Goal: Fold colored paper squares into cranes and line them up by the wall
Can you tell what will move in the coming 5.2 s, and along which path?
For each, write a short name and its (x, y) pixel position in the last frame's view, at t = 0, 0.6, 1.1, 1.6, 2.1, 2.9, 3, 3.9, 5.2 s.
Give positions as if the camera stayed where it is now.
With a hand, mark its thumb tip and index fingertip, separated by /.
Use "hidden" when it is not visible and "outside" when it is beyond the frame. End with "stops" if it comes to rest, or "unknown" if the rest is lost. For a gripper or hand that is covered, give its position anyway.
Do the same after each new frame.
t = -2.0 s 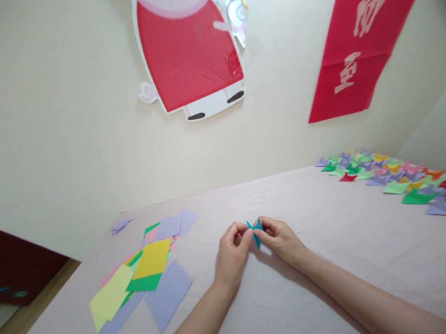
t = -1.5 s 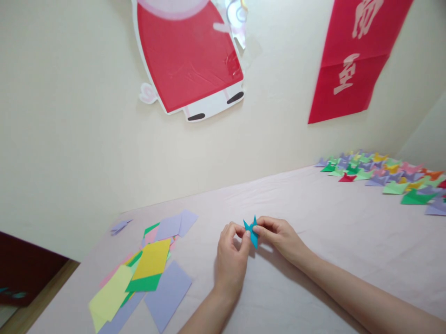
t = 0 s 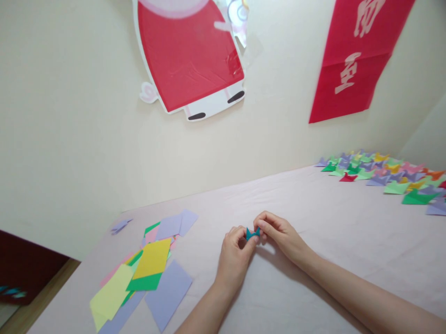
teal paper crane: (252, 234) (251, 230) (255, 227) (259, 228) (260, 230) (258, 235) (259, 234) (258, 231) (262, 226)
left hand: (256, 236)/(255, 246) (253, 234)/(253, 238) (256, 236)/(256, 246) (260, 238)/(258, 242) (250, 231)/(250, 228) (252, 233)/(251, 236) (253, 232)/(250, 237) (253, 228)/(250, 237) (255, 232)/(255, 236)
right hand: (257, 223)/(258, 232) (255, 227)/(258, 232) (255, 226)/(258, 231) (258, 222)/(261, 226) (255, 225)/(259, 228) (253, 231)/(255, 236) (253, 232)/(256, 237) (257, 230)/(252, 233) (255, 228)/(257, 233)

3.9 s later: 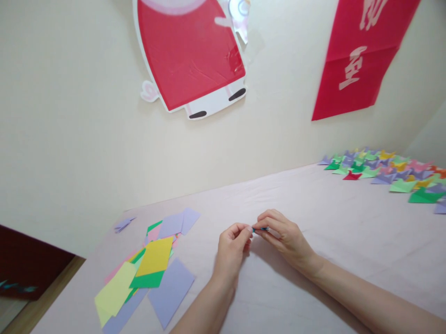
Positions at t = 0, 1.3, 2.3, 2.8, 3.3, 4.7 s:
teal paper crane: (259, 229) (263, 225) (257, 231) (260, 230) (251, 226) (253, 219)
left hand: (254, 227)/(252, 235) (256, 231)/(257, 235) (255, 233)/(251, 240) (258, 232)/(252, 239) (248, 225)/(246, 235) (252, 217)/(250, 228)

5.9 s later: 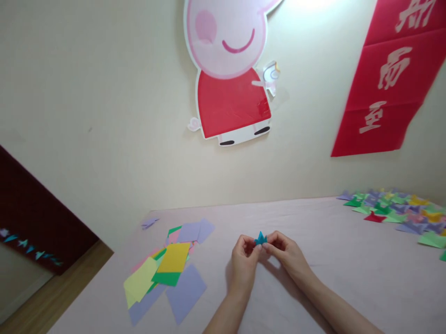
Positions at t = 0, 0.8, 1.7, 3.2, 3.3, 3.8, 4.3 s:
teal paper crane: (261, 239) (259, 246) (272, 251) (263, 242) (263, 241) (261, 243) (268, 246)
left hand: (262, 244)/(256, 246) (267, 256)/(263, 263) (274, 259)/(272, 265) (267, 248)/(263, 256) (265, 245)/(264, 256) (266, 258)/(267, 253) (265, 251)/(268, 254)
right hand: (262, 244)/(269, 247) (261, 243)/(266, 253) (265, 240)/(271, 249) (269, 240)/(270, 245) (269, 242)/(270, 247) (266, 246)/(264, 248) (274, 249)/(275, 254)

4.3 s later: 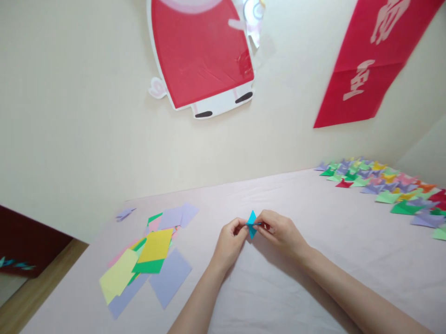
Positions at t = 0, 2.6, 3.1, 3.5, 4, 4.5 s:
teal paper crane: (252, 224) hidden (353, 190) stops
left hand: (249, 227)/(252, 229) (240, 288)/(243, 277) (179, 229)/(175, 216) (159, 226)/(156, 220) (159, 225)/(154, 224) (159, 222)/(155, 220)
right hand: (258, 224)/(258, 228) (237, 242)/(233, 247) stops

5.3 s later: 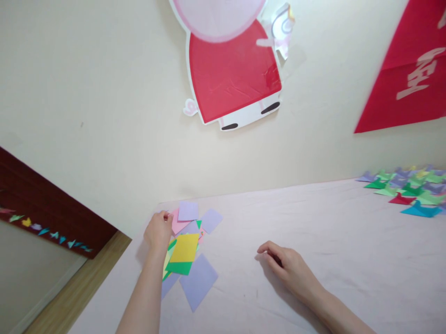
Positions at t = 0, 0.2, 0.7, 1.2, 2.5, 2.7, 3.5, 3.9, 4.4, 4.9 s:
pink paper square: (178, 222) (196, 206) (290, 261) (288, 265) (286, 267) (286, 260) (293, 258) (294, 259) (290, 258) (290, 254)
lavender paper square: (188, 211) (189, 199) (191, 211) stops
left hand: (170, 214)/(170, 218) (198, 216)/(198, 219) (292, 292)/(291, 275) (288, 297)/(282, 267) (293, 294)/(281, 260) (278, 276)/(285, 277) (274, 253)/(271, 258) (273, 250)/(270, 271) (279, 258)/(279, 268) (261, 256)/(273, 269)
right hand: (266, 254)/(259, 256) (272, 246)/(264, 234) (310, 273)/(307, 280) (314, 278)/(294, 254) (320, 301)/(299, 277) (301, 273)/(293, 269) (304, 244)/(298, 241) (305, 247)/(299, 244) (303, 251)/(300, 252) (310, 251)/(314, 262)

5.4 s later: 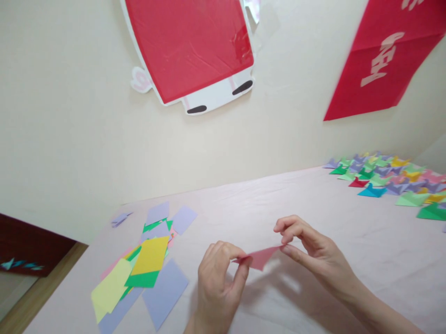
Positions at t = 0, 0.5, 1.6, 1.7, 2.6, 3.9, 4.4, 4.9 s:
pink paper square: (261, 257) (260, 258) (263, 263) (263, 263) (264, 263) (262, 272) (274, 283) (274, 274)
left hand: (243, 258)/(245, 264) (255, 256)/(253, 254) (278, 312)/(266, 273) (278, 311)/(266, 274) (281, 309)/(270, 277) (251, 309)/(250, 266) (278, 322)/(267, 270) outside/(267, 278)
right hand: (283, 243)/(286, 248) (277, 258)/(271, 266) (268, 253)/(265, 257) (268, 253)/(266, 258) (271, 263)/(266, 258) (280, 274)/(268, 263) (280, 256)/(275, 266) (289, 289)/(288, 298)

